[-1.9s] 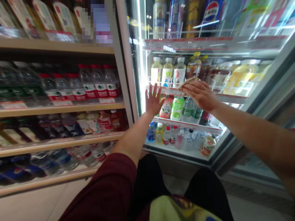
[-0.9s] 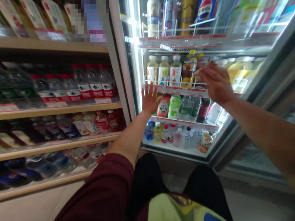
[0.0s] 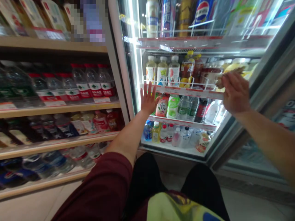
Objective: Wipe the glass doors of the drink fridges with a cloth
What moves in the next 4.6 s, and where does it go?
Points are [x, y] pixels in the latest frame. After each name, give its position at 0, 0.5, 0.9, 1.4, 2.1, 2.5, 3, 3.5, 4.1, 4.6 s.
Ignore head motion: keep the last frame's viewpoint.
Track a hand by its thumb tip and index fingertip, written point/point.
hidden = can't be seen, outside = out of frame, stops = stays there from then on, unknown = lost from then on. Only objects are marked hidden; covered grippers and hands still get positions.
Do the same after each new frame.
beige cleaning cloth: [229, 76] [216, 87] [194, 81] [172, 90] [166, 87] [169, 92] [168, 91] [159, 97] [153, 98] [159, 93]
left hand: [160, 97]/[155, 86] [160, 97]/[156, 86] [160, 97]/[156, 86] [160, 97]/[156, 86] [167, 98]/[163, 83] [170, 107]/[174, 94] [161, 99]/[171, 91] [162, 105]/[163, 95] [158, 107]/[156, 96] [162, 104]/[162, 93]
right hand: [220, 96]/[216, 84] [215, 99]/[210, 88] [194, 93]/[185, 83] [177, 91]/[165, 88] [171, 93]/[161, 79] [189, 93]/[188, 76] [192, 93]/[192, 77] stops

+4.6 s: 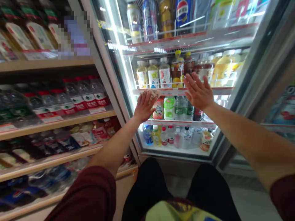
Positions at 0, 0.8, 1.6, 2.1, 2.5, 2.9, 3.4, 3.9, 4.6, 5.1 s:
beige cleaning cloth: [152, 96] [154, 76] [154, 70] [155, 68] [156, 72] [168, 83] [162, 96] [171, 77] [172, 97] [178, 88]
left hand: [156, 106]/[155, 95] [160, 94]/[159, 79] [162, 93]/[160, 78] [164, 90]/[160, 75] [162, 93]/[162, 79] [168, 99]/[166, 82] [153, 102]/[149, 90] [151, 105]/[149, 94] [147, 107]/[149, 91] [148, 110]/[149, 91]
right hand: [185, 92]/[181, 76] [186, 93]/[182, 76] [186, 93]/[182, 79] [186, 93]/[182, 79] [186, 93]/[182, 79] [171, 101]/[163, 87] [167, 98]/[162, 98] [174, 86]/[165, 82] [177, 97]/[166, 97] [185, 93]/[173, 90]

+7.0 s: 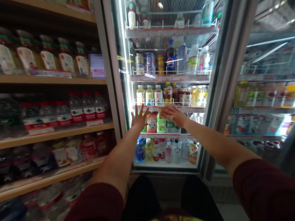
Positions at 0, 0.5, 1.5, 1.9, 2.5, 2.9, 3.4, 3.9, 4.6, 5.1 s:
beige cleaning cloth: [165, 111] [170, 111] [169, 100] [168, 98] [166, 107] [165, 103] [163, 94] [173, 104] [176, 118] [162, 105]
right hand: [171, 113]/[162, 109] [175, 112]/[166, 110] [175, 109]/[166, 102] [173, 106]/[164, 99] [172, 109]/[163, 107] [171, 106]/[162, 103] [167, 102]/[158, 96] [178, 112]/[169, 107] [182, 124]/[173, 121] [167, 112]/[158, 109]

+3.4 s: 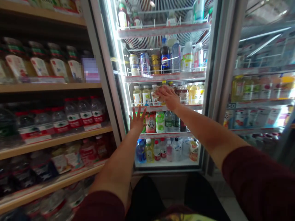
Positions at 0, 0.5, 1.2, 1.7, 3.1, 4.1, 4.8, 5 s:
beige cleaning cloth: [159, 93] [171, 102] [174, 116] [160, 104] [177, 93] [179, 88] [176, 92] [166, 106]
right hand: [164, 101]/[155, 95] [176, 110]/[166, 106] [181, 121]/[171, 120] [165, 111]/[156, 108] [179, 103]/[173, 93] [177, 100]/[171, 90] [179, 100]/[171, 95] [173, 109]/[165, 104]

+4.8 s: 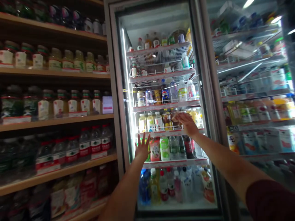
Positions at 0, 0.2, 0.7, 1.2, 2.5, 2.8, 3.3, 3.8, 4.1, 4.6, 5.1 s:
beige cleaning cloth: [177, 118] [170, 131] [172, 134] [172, 127] [157, 147] [161, 154] [172, 158] [173, 143] [159, 132] [159, 135] [154, 157]
left hand: [149, 152]/[150, 135] [150, 152]/[150, 135] [152, 152]/[151, 134] [153, 152]/[151, 134] [152, 150]/[151, 135] [152, 150]/[151, 134] [151, 150]/[151, 134] [152, 150]/[151, 135] [159, 142]/[156, 132] [162, 145]/[163, 135] [155, 162]/[159, 153]
right hand: [181, 126]/[174, 121] [176, 134]/[168, 130] [178, 135]/[168, 133] [178, 132]/[169, 130] [166, 152]/[156, 149] [166, 157]/[157, 156] [178, 157]/[168, 157] [178, 142]/[168, 141] [167, 136]/[158, 128] [185, 143]/[178, 126] [185, 145]/[177, 128]

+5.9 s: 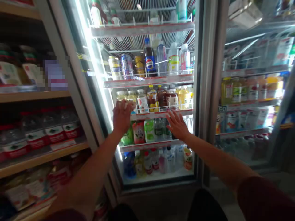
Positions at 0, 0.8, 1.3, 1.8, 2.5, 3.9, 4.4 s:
beige cleaning cloth: [127, 106] [135, 63] [128, 37] [104, 13] [132, 39] [122, 30] outside
left hand: [129, 114]/[131, 106] [138, 76]/[139, 62] [126, 51]/[133, 37] [114, 31]/[117, 15] [123, 43]/[135, 37] [115, 36]/[121, 28] [114, 18]/outside
right hand: [167, 126]/[164, 116] [170, 106]/[172, 92] [162, 68]/[160, 46] [154, 49]/[151, 19] [156, 47]/[152, 26] [151, 32]/[151, 21] [129, 22]/outside

